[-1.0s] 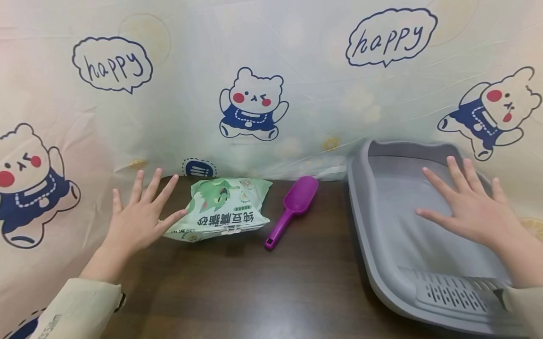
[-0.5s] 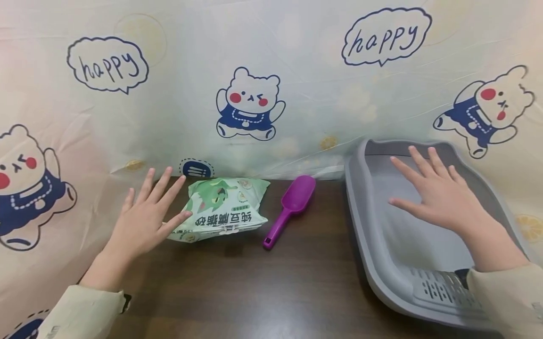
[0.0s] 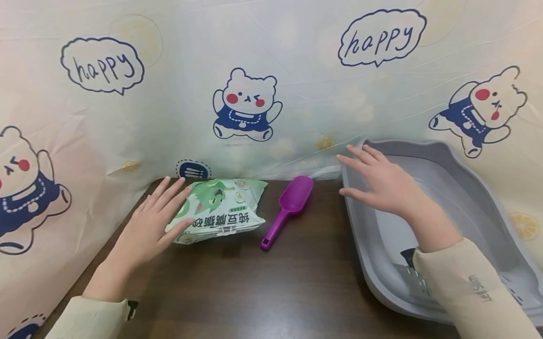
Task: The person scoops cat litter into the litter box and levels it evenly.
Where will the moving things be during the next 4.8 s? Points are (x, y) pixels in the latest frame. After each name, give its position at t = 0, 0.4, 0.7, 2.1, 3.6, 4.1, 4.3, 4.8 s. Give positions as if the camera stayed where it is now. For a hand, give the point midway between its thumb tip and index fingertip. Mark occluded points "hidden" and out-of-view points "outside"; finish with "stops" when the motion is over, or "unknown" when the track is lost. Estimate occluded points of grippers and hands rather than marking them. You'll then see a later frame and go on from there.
metal bag clip: (223, 231) (223, 231) (223, 231) (224, 231) (224, 232) (227, 231) (232, 230) (248, 227)
left hand: (183, 205) (183, 215) (182, 222) (181, 235) (180, 239) stops
right hand: (332, 174) (295, 180) (274, 192) (220, 234) (222, 232) (227, 231) (232, 230) (246, 228)

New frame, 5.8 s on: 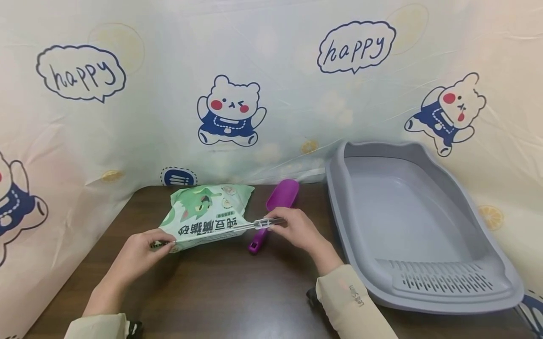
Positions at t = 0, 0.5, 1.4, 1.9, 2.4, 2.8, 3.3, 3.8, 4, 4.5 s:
metal bag clip: (260, 224) (270, 220) (283, 218) (282, 235) (279, 252) stops
right hand: (259, 225) (268, 222) (281, 216) (279, 228) (274, 241) (274, 247) (274, 246) (274, 241) (271, 238) (260, 222)

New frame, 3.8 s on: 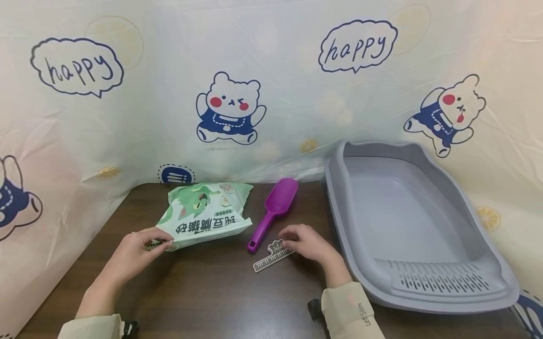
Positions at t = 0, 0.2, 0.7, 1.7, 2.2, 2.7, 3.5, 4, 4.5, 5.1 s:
right hand: (273, 241) (270, 237) (259, 221) (230, 222) (225, 225) (224, 232) (229, 236) stops

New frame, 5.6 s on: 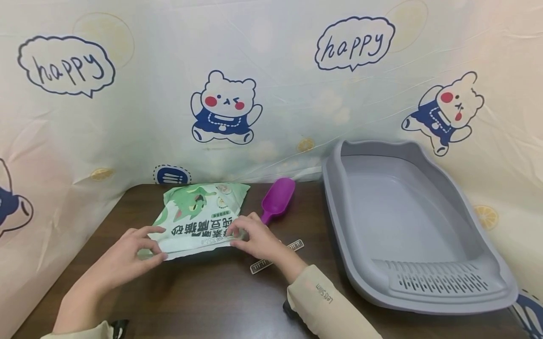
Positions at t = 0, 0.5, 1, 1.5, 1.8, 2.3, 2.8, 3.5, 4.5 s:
green cat litter bag: (199, 219) (199, 221) (198, 223) (199, 225) (202, 225) (205, 225) (205, 225) (206, 228) (210, 225)
left hand: (156, 260) (155, 259) (152, 249) (159, 243) (173, 245) (189, 238) (188, 236) (181, 230) (186, 228)
right hand: (221, 240) (219, 244) (218, 241) (221, 226) (230, 218) (231, 217) (232, 218) (235, 225) (249, 222)

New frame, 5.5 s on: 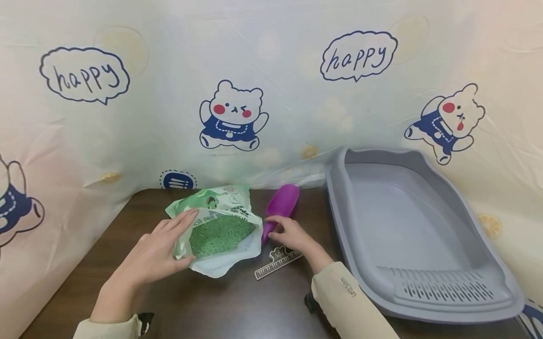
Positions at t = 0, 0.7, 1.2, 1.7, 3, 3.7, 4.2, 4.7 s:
purple plastic scoop: (279, 211) (287, 210) (289, 208) (277, 208) (271, 192) (263, 199) (258, 214) (257, 231)
right hand: (259, 228) (266, 225) (273, 225) (276, 220) (273, 209) (272, 221) (271, 235) (276, 249)

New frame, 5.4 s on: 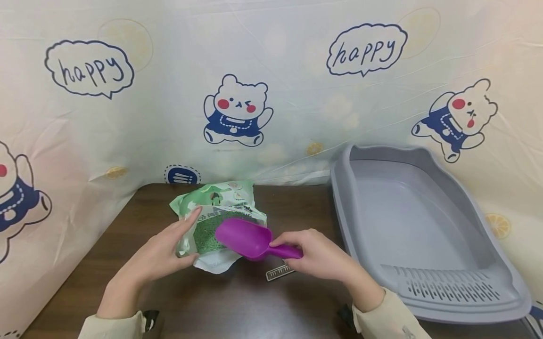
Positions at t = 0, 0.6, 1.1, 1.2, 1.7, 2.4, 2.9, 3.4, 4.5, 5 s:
purple plastic scoop: (252, 242) (253, 244) (253, 244) (252, 244) (248, 242) (240, 240) (234, 237) stops
right hand: (271, 255) (267, 254) (263, 252) (262, 251) (256, 250) (246, 248) (240, 247) (240, 248) (244, 253) (251, 255)

